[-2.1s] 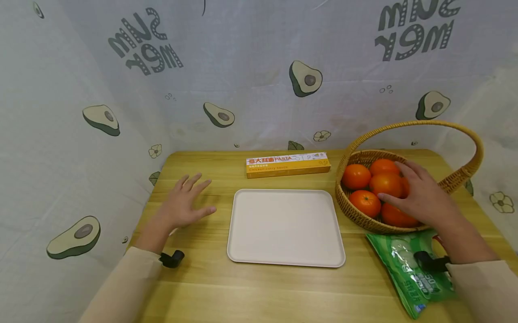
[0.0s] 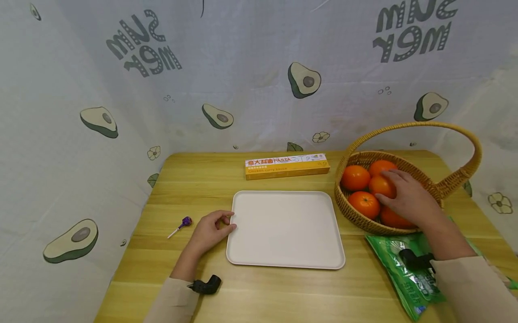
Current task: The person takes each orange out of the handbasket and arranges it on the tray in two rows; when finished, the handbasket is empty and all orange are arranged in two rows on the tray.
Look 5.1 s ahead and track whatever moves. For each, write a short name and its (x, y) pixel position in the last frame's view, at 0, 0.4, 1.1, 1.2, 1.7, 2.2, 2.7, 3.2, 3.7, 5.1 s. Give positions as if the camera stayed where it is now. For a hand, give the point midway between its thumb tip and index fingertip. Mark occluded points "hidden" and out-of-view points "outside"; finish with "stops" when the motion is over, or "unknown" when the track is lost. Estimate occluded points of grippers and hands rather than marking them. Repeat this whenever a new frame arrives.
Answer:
orange: (384, 187) (383, 186) (384, 185) (384, 185) (384, 184) (377, 185) (364, 187) (341, 190) (316, 194) (263, 205)
right hand: (392, 185) (393, 186) (394, 181) (394, 180) (393, 179) (388, 185) (377, 187) (354, 189) (327, 192) (272, 203)

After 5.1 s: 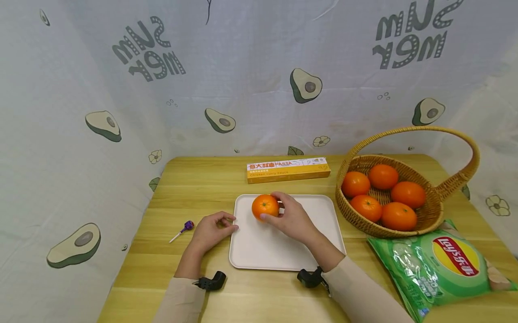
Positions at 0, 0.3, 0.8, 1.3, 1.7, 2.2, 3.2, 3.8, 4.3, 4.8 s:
orange: (265, 208) (257, 208) (249, 204) (245, 203) stops
right hand: (274, 206) (266, 206) (259, 201) (255, 200) (255, 198) (255, 197) (267, 192) (292, 189) (320, 187) (343, 189)

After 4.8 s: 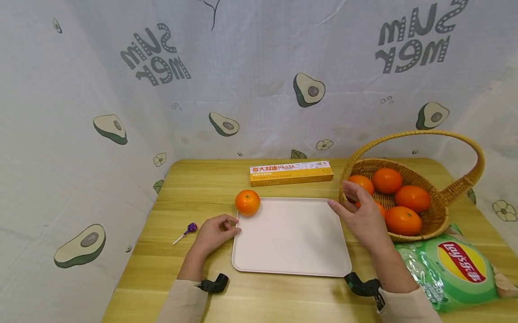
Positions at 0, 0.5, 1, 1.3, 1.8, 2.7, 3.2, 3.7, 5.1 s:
orange: (377, 209) (377, 209) (377, 209) (377, 209) (377, 209) (369, 210) (369, 210) (369, 211) (367, 201)
right hand: (346, 192) (367, 200) (377, 206) (381, 209) (382, 213) (377, 213) (377, 213) (378, 213) (380, 204)

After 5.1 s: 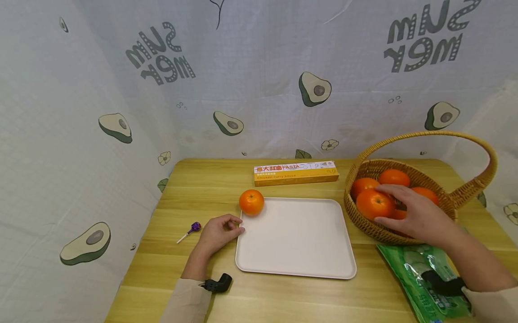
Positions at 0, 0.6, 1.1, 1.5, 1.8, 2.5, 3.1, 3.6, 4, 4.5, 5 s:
orange: (375, 205) (362, 208) (345, 209) (327, 210) (317, 209) (309, 204) (296, 203) (292, 204) stops
right hand: (386, 207) (375, 211) (356, 211) (338, 211) (328, 210) (320, 206) (305, 202) stops

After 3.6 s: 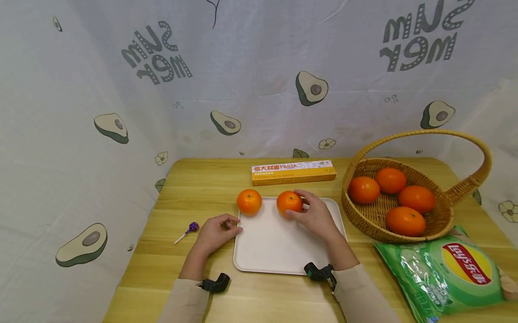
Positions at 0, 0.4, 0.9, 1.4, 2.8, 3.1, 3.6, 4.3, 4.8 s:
right hand: (301, 202) (300, 201) (300, 201) (302, 201) (358, 202) (377, 204) (404, 210) (414, 218) (414, 218)

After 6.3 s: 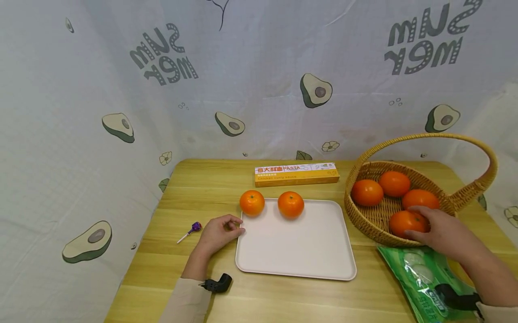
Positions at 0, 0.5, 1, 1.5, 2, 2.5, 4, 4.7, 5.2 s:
orange: (408, 224) (413, 220) (402, 210) (377, 208) (350, 206) (328, 202) (327, 206) stops
right hand: (421, 224) (426, 217) (413, 210) (387, 210) (358, 206) (339, 201) stops

